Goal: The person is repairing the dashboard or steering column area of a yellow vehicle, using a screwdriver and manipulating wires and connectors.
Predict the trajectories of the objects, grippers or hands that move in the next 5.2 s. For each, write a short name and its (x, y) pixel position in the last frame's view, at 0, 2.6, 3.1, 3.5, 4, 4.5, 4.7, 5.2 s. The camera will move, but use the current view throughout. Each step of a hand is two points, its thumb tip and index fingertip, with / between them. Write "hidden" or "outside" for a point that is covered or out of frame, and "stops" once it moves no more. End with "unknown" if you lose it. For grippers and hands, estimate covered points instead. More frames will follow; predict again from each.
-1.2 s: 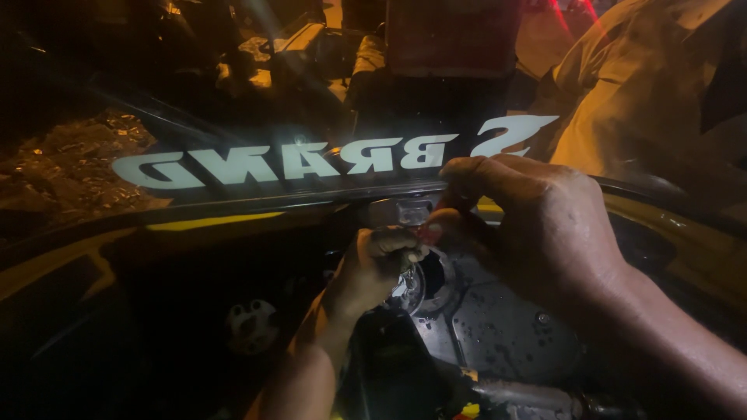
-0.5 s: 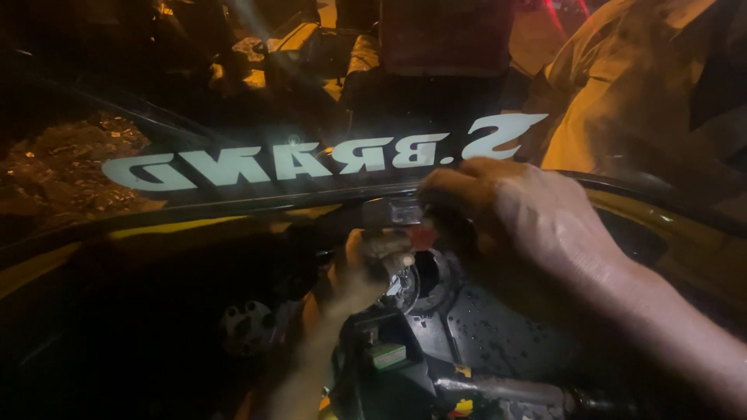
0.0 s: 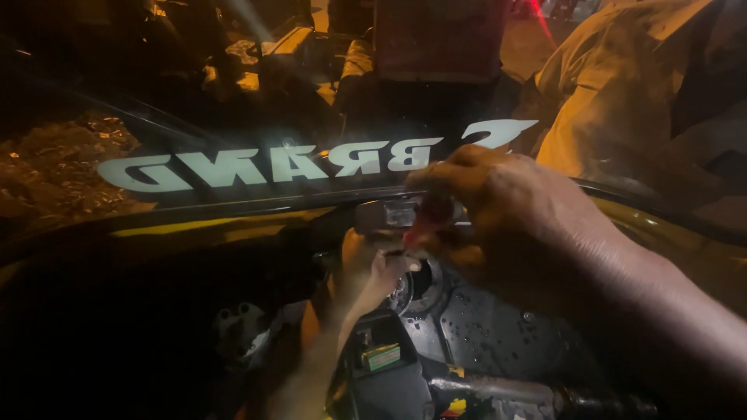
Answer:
round black bulb holder with white terminal plate: (396, 292) (377, 288) (373, 300) (366, 295) (381, 306) (391, 307) (390, 305) (379, 302)
left hand: (405, 247)/(412, 239) (357, 267)/(355, 268) (357, 297)/(357, 292) (347, 289)/(345, 293) (364, 277)/(363, 290) (338, 299)/(342, 311) (348, 292)/(342, 295) (360, 310)/(354, 277)

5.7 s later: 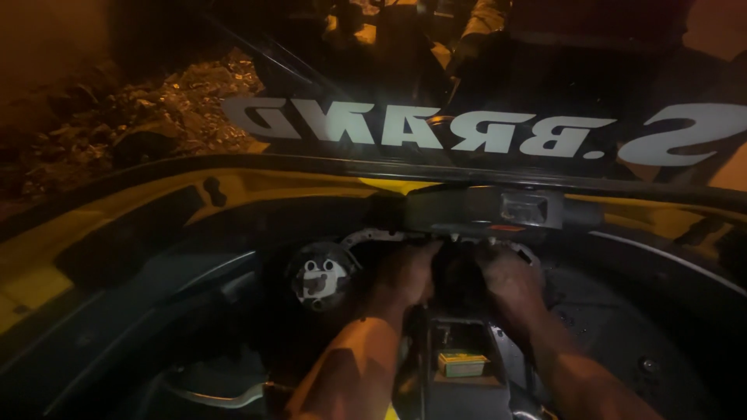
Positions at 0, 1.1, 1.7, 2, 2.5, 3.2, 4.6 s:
left hand: (430, 258)/(438, 251) (424, 286)/(438, 242) (423, 281)/(433, 248) (419, 288)/(430, 246) (418, 293)/(437, 249) (422, 286)/(423, 265) (425, 291)/(435, 250)
right hand: (487, 277)/(487, 271) (478, 274)/(478, 265) (481, 277)/(480, 275) (467, 276)/(471, 267) (483, 267)/(492, 264) (477, 277)/(473, 271) (521, 296)/(523, 275)

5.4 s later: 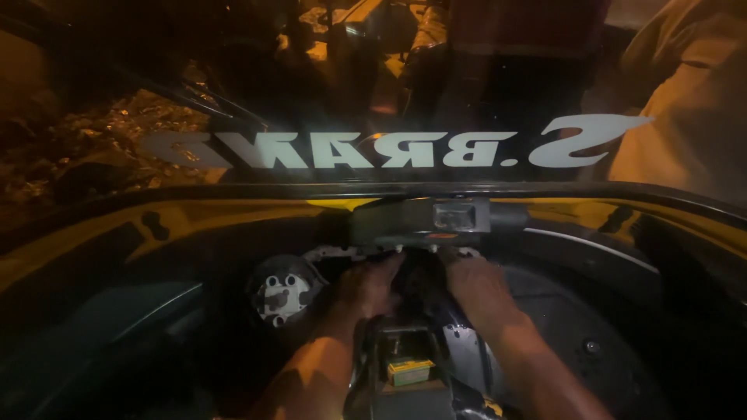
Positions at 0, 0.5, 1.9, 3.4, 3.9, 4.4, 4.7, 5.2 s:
round black bulb holder with white terminal plate: (418, 280) (422, 276) (431, 285) (436, 287) (437, 281) (435, 287) (437, 286) (440, 283)
left hand: (395, 298)/(398, 250) (400, 297)/(405, 251) (428, 319)/(421, 254) (432, 323)/(430, 254) (435, 317)/(427, 253) (433, 319)/(427, 252) (435, 315)/(430, 251) (436, 317)/(434, 248)
right hand: (457, 275)/(456, 276) (453, 276)/(443, 253) (459, 274)/(460, 266) (487, 280)/(481, 278) (479, 269)/(478, 269) (476, 274)/(474, 268) (483, 271)/(475, 265) (492, 262)/(486, 251)

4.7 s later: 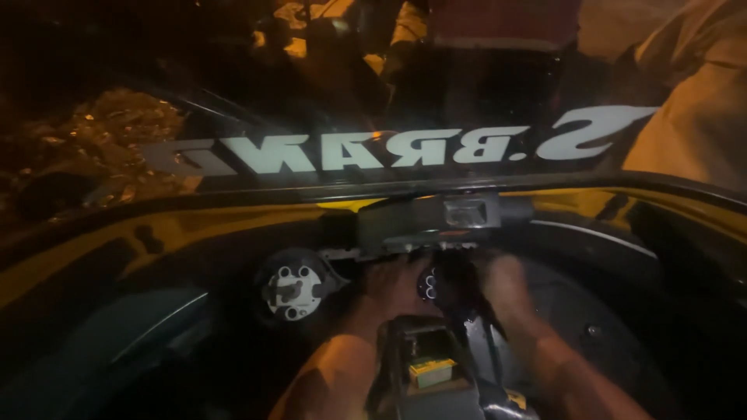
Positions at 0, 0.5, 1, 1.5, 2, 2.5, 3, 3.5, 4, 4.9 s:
round black bulb holder with white terminal plate: (439, 283) (443, 280) (440, 275) (439, 273) (445, 269) (440, 267) (440, 274) (437, 275) (426, 283) (420, 275)
left hand: (439, 313)/(429, 249) (442, 314)/(434, 246) (440, 313)/(439, 244) (440, 314)/(427, 240) (426, 298)/(435, 235) (428, 302)/(431, 236) (433, 310)/(432, 246) (433, 311)/(425, 246) (425, 315)/(420, 252) (416, 299)/(410, 277)
right hand: (480, 266)/(472, 260) (493, 256)/(486, 246) (495, 296)/(495, 293) (473, 282)/(477, 284) (482, 269)/(473, 272) (470, 263)/(466, 262) (469, 272)/(470, 273) (463, 268)/(458, 266) (477, 268)/(481, 250) (455, 253)/(457, 256)

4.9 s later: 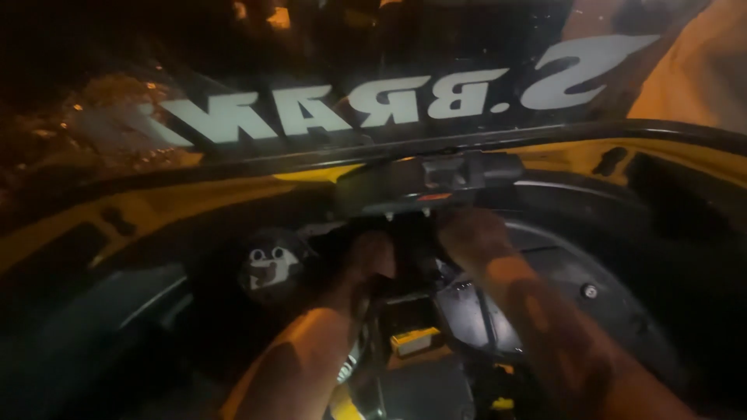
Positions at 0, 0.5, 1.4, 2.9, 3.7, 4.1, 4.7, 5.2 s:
round black bulb holder with white terminal plate: (412, 250) (427, 255) (428, 265) (417, 264) (427, 264) (432, 266) (427, 263) (421, 257)
left hand: (409, 274)/(403, 252) (415, 273)/(408, 245) (426, 281)/(419, 218) (423, 299)/(416, 234) (440, 280)/(450, 243) (437, 268)/(445, 254) (433, 256)/(440, 236) (421, 263)/(405, 217)
right hand: (447, 225)/(450, 229) (461, 238)/(459, 235) (462, 250)/(456, 245) (443, 257)/(445, 258) (498, 276)/(486, 269) (473, 267)/(462, 257) (442, 356)/(432, 330) (455, 289)/(444, 294)

